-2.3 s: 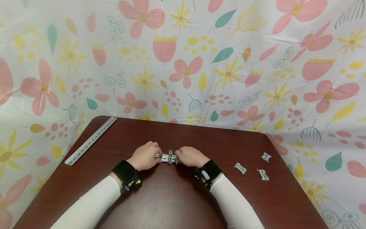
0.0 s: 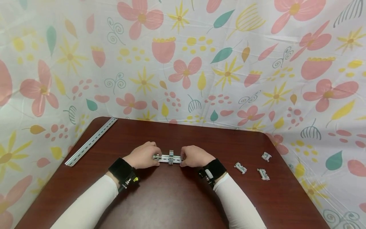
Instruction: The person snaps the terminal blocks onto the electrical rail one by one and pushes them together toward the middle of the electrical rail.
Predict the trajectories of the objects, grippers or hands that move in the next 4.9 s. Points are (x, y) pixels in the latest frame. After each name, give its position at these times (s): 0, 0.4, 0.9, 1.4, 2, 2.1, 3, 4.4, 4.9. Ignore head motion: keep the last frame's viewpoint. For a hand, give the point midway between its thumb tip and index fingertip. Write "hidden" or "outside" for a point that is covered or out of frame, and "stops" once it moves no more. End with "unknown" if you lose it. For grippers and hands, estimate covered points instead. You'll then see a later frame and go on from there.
metal DIN rail with terminal blocks: (168, 159) (168, 159) (170, 155) (171, 143) (173, 134) (173, 132) (173, 129) stops
left hand: (165, 161) (153, 158) (152, 155) (154, 142) (155, 131) (156, 130) (157, 126) (120, 133) (106, 139)
right hand: (187, 162) (201, 161) (201, 158) (200, 146) (200, 137) (200, 135) (203, 130) (197, 143) (190, 146)

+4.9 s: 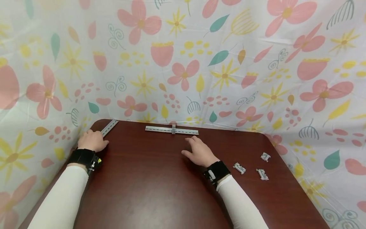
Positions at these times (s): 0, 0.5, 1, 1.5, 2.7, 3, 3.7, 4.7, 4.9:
slotted metal DIN rail: (94, 142) (95, 142) (95, 142) (96, 143) (101, 150) (107, 151) (116, 151) (143, 152) (150, 154)
left hand: (108, 140) (104, 142) (102, 143) (102, 145) (104, 153) (109, 154) (119, 153) (129, 156) (133, 157)
right hand: (189, 146) (178, 152) (174, 155) (171, 156) (141, 145) (138, 143) (143, 148) (173, 153) (179, 156)

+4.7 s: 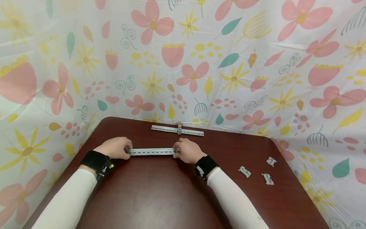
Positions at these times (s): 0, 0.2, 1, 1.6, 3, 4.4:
slotted metal DIN rail: (150, 151) (156, 154) (172, 160) (175, 161) stops
left hand: (135, 154) (139, 156) (153, 160) stops
right hand: (179, 153) (184, 157) (201, 166) (204, 167) (205, 168) (240, 164)

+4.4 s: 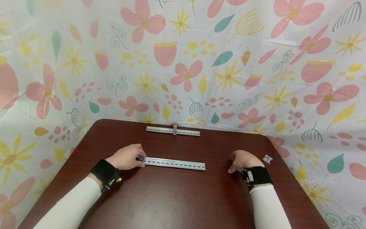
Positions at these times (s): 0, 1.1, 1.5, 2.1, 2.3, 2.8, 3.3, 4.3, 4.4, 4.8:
gray terminal block: hidden hidden (235, 169) (230, 162) (227, 157) (218, 150) (211, 144) (186, 142) (185, 142) (177, 146)
left hand: (150, 163) (151, 163) (151, 163) (150, 163) (150, 163) (150, 162) (150, 163) (158, 151) (160, 150) (167, 151)
right hand: (236, 163) (243, 170) (245, 169) (234, 159) (232, 155) (223, 146) (216, 141) (193, 138) (191, 139) (184, 142)

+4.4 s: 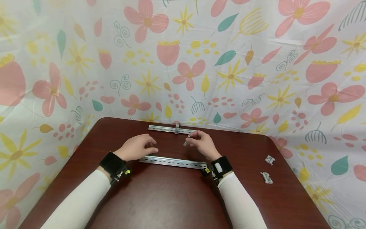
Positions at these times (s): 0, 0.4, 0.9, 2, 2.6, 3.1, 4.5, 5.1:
gray terminal block: (186, 141) (178, 145) (171, 149) (169, 146) (170, 146) (172, 147) (174, 148) (173, 151)
left hand: (162, 149) (169, 150) (173, 153) (170, 149) (172, 146) (173, 146) (168, 152) (165, 162)
right hand: (193, 138) (186, 141) (179, 145) (180, 142) (181, 144) (180, 147) (180, 149) (181, 151)

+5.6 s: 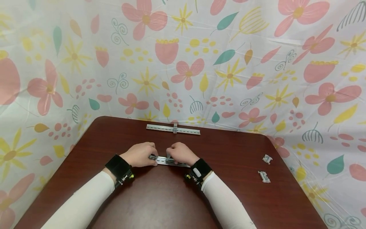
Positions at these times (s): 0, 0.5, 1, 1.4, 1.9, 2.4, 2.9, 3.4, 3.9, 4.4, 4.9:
right hand: (176, 153) (174, 155) (174, 157) (173, 158) (172, 160) stops

